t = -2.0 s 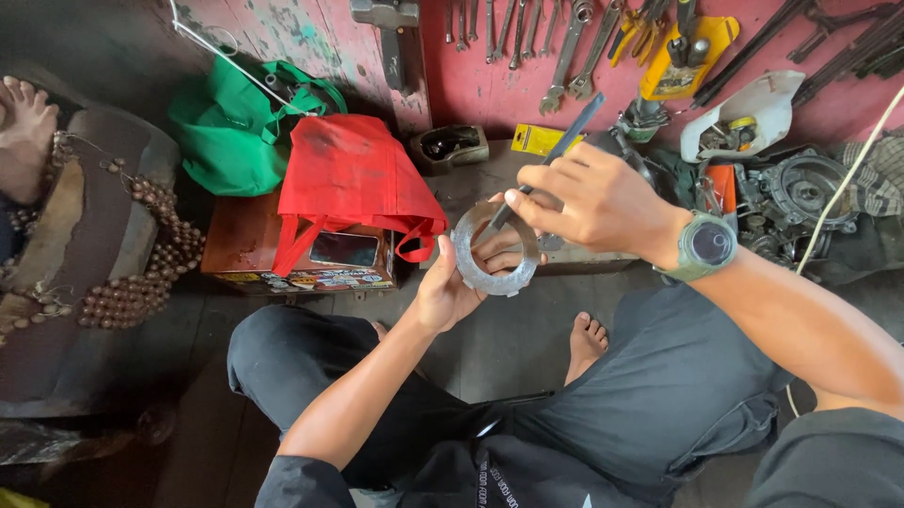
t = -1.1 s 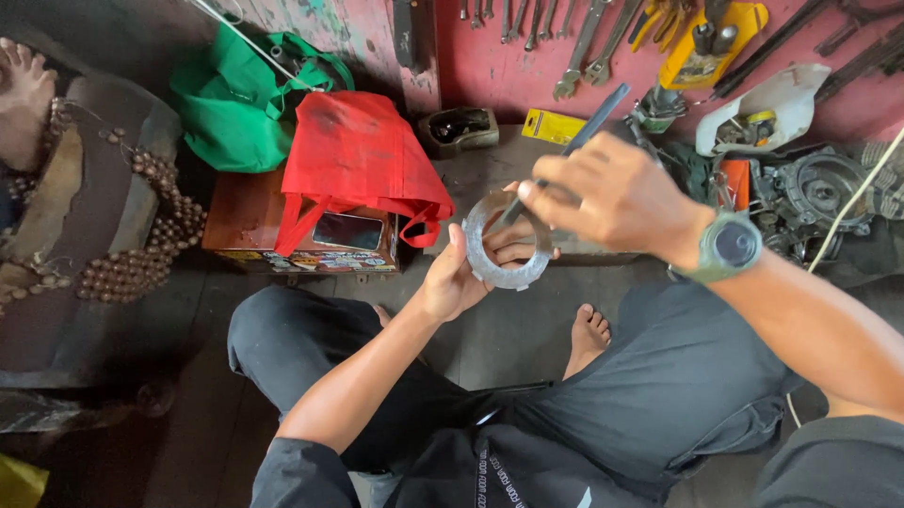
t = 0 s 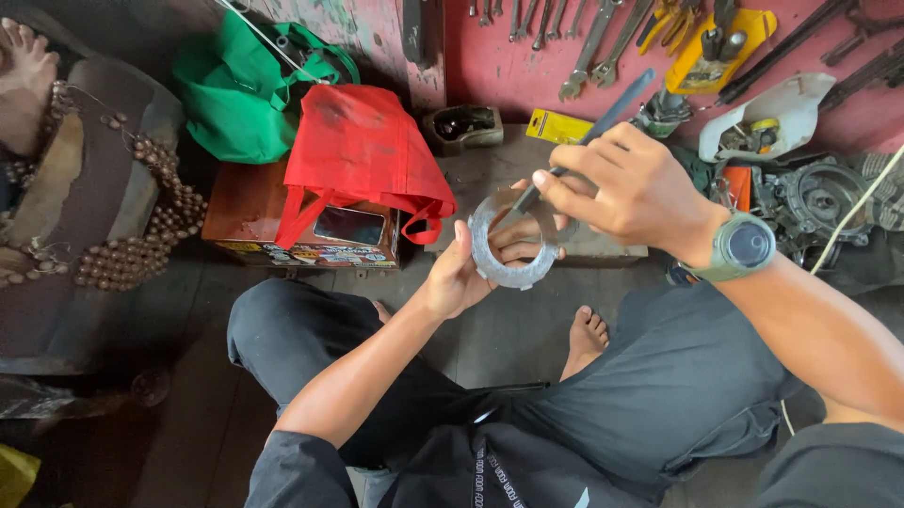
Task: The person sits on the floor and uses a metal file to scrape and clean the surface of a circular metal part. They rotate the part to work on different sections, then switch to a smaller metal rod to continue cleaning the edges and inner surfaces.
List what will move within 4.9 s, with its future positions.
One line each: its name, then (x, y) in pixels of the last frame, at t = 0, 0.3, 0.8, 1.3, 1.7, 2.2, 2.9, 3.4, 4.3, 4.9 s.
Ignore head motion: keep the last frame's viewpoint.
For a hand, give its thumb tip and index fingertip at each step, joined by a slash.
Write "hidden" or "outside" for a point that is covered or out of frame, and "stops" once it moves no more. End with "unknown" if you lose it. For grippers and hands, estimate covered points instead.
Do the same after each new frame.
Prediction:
flat metal ring: (513, 238) (513, 240) (510, 238) (506, 231) (482, 212) (505, 215) (507, 210) stops
flat metal file: (572, 152) (574, 151) (569, 148) (565, 146) (581, 144) (548, 187) (540, 197) (544, 191) (542, 184) (544, 183)
left hand: (451, 219)/(523, 182) (452, 221)/(525, 182) (449, 217)/(525, 185) (441, 210)/(519, 183) (419, 214)/(483, 150) (509, 259)/(493, 160) (522, 270)/(484, 167) (522, 269)/(481, 166) (529, 271)/(485, 170) (529, 275)/(476, 161)
right hand: (546, 178)/(548, 183) (543, 193)/(549, 182) (537, 192)/(542, 177) (523, 191)/(532, 190) (580, 148)/(557, 140) (535, 200)/(512, 198) (538, 207)/(513, 204) (538, 192)/(513, 205) (544, 193)/(510, 214) (551, 190)/(519, 213)

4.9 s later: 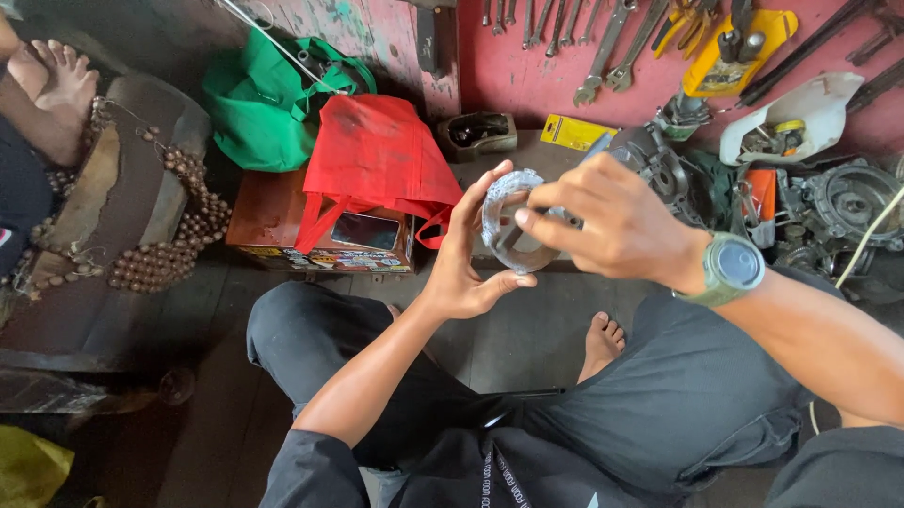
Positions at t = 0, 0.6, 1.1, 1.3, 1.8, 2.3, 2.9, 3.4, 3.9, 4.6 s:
flat metal file: (554, 192) (550, 200) (551, 203) (554, 203) (557, 195) (555, 210) (554, 209) (560, 206) (553, 206) (560, 204)
left hand: (538, 283)/(487, 171) (531, 286)/(491, 175) (514, 283)/(506, 173) (517, 285)/(514, 172) (523, 281)/(513, 176) (525, 286)/(513, 176) (521, 275)/(503, 170) (524, 275)/(499, 171) (532, 275)/(502, 170) (532, 283)/(500, 169)
right hand: (561, 200)/(529, 221) (553, 207)/(519, 225) (548, 217)/(519, 228) (548, 209)/(521, 224) (555, 197)/(528, 211) (542, 228)/(525, 241) (538, 227)/(522, 242) (558, 223)/(536, 233) (546, 221)/(524, 232) (548, 214)/(531, 226)

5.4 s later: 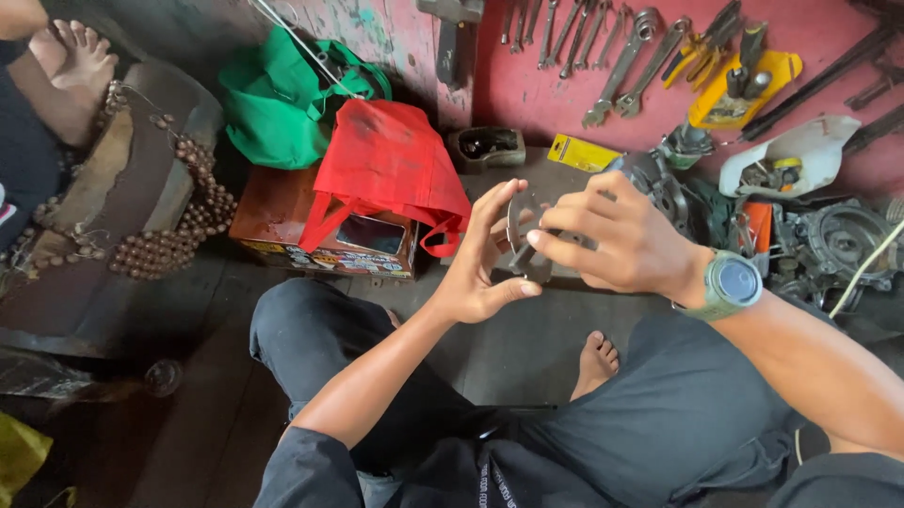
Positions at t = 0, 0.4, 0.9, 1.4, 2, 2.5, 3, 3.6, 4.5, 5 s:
flat metal file: (572, 214) (563, 235) (568, 221) (574, 218) (571, 220) (570, 227) (569, 226) (566, 229) (602, 214) (589, 221)
left hand: (540, 290)/(511, 181) (545, 293)/(523, 182) (545, 292)/(522, 178) (544, 292)/(520, 178) (533, 297)/(523, 181) (546, 295)/(521, 180) (544, 292)/(514, 175) (540, 288)/(511, 174) (554, 283)/(534, 182) (551, 283)/(535, 183)
right hand: (572, 233)/(531, 239) (573, 248)/(528, 260) (578, 239)/(536, 245) (586, 228)/(539, 238) (568, 242)/(532, 245) (575, 246)/(535, 256) (570, 252)/(531, 252) (572, 248)/(527, 253) (579, 211)/(566, 208) (565, 220)/(548, 222)

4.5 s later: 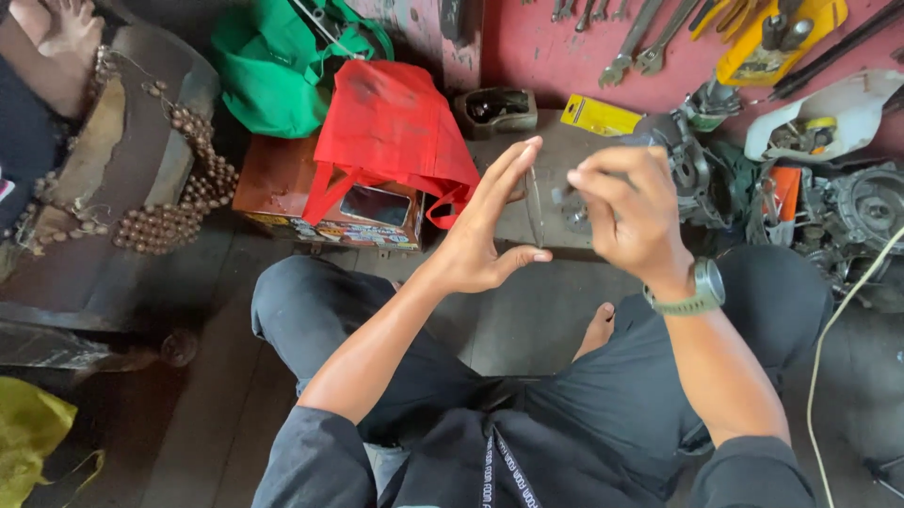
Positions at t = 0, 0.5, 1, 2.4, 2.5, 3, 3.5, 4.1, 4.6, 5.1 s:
flat metal ring: (535, 203) (535, 206) (540, 214) stops
flat metal file: (607, 181) (593, 189) (597, 196) (597, 190) (592, 197) (596, 196) (598, 192) (596, 194) (591, 206) (599, 206)
right hand: (583, 178)/(569, 175) (568, 188)/(549, 191) (574, 196)/(556, 197) (573, 186)/(560, 191) (566, 193)/(552, 200) (579, 191)/(557, 198) (585, 180)/(559, 192) (584, 184)/(560, 195) (572, 200)/(549, 212) (581, 202)/(560, 213)

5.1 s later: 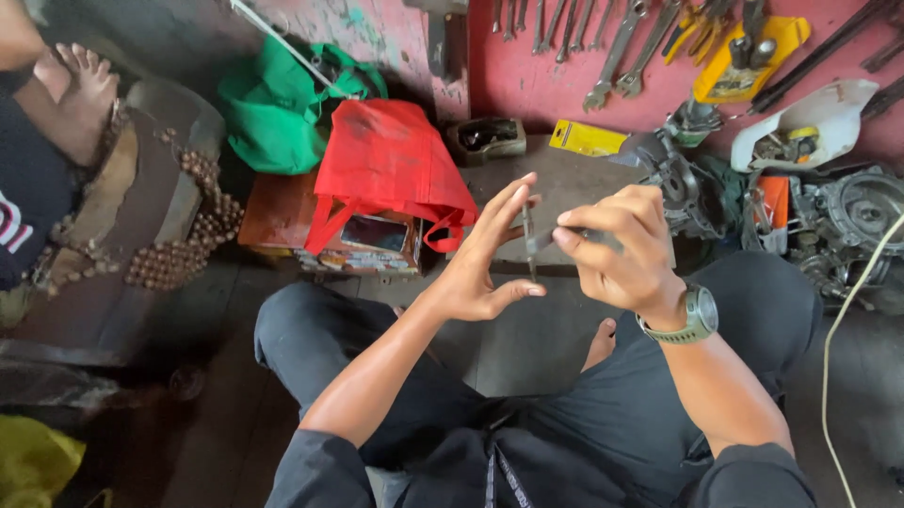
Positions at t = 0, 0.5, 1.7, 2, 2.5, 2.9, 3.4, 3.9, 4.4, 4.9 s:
flat metal file: (585, 229) (584, 216) (582, 209) (578, 213) (568, 232) (580, 220) (563, 248) (565, 240) (562, 219) (562, 240)
left hand: (548, 288)/(525, 184) (545, 298)/(526, 188) (527, 308)/(529, 191) (517, 302)/(525, 194) (513, 306)/(530, 198) (510, 304)/(535, 199) (497, 292)/(525, 197) (499, 288)/(531, 195) (500, 288)/(528, 195) (503, 278)/(526, 186)
right hand: (568, 226)/(549, 236) (575, 205)/(551, 220) (577, 201)/(555, 209) (572, 204)/(553, 209) (546, 224)/(540, 231) (563, 218)/(549, 220) (540, 238)/(530, 245) (552, 235)/(527, 238) (551, 221)/(538, 219) (546, 227)/(526, 242)

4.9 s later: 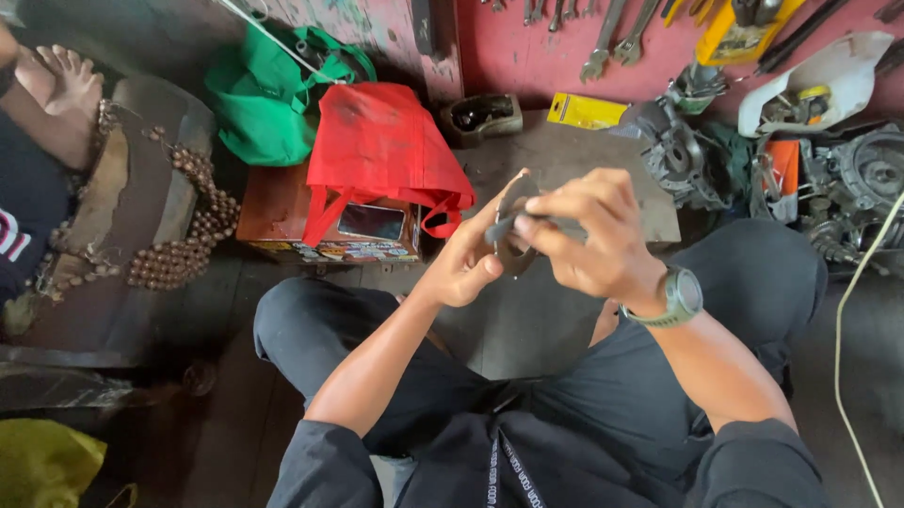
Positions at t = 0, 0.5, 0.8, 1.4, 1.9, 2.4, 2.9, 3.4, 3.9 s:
flat metal file: (554, 224) (560, 219) (555, 224) (554, 225) (552, 203) (546, 223) (557, 213) (549, 221) (560, 222)
left hand: (495, 266)/(517, 170) (494, 271)/(516, 171) (492, 268)/(517, 169) (497, 266)/(535, 197) (492, 266)/(542, 223) (516, 272)/(536, 206) (517, 283)/(522, 184) (510, 287)/(519, 186) (512, 288)/(518, 186)
right hand: (537, 212)/(517, 228) (544, 217)/(522, 230) (540, 223)/(522, 233) (549, 221)/(521, 231) (549, 200)/(525, 213) (543, 213)/(518, 227) (557, 205)/(526, 217) (545, 215)/(511, 221) (550, 218)/(518, 219)

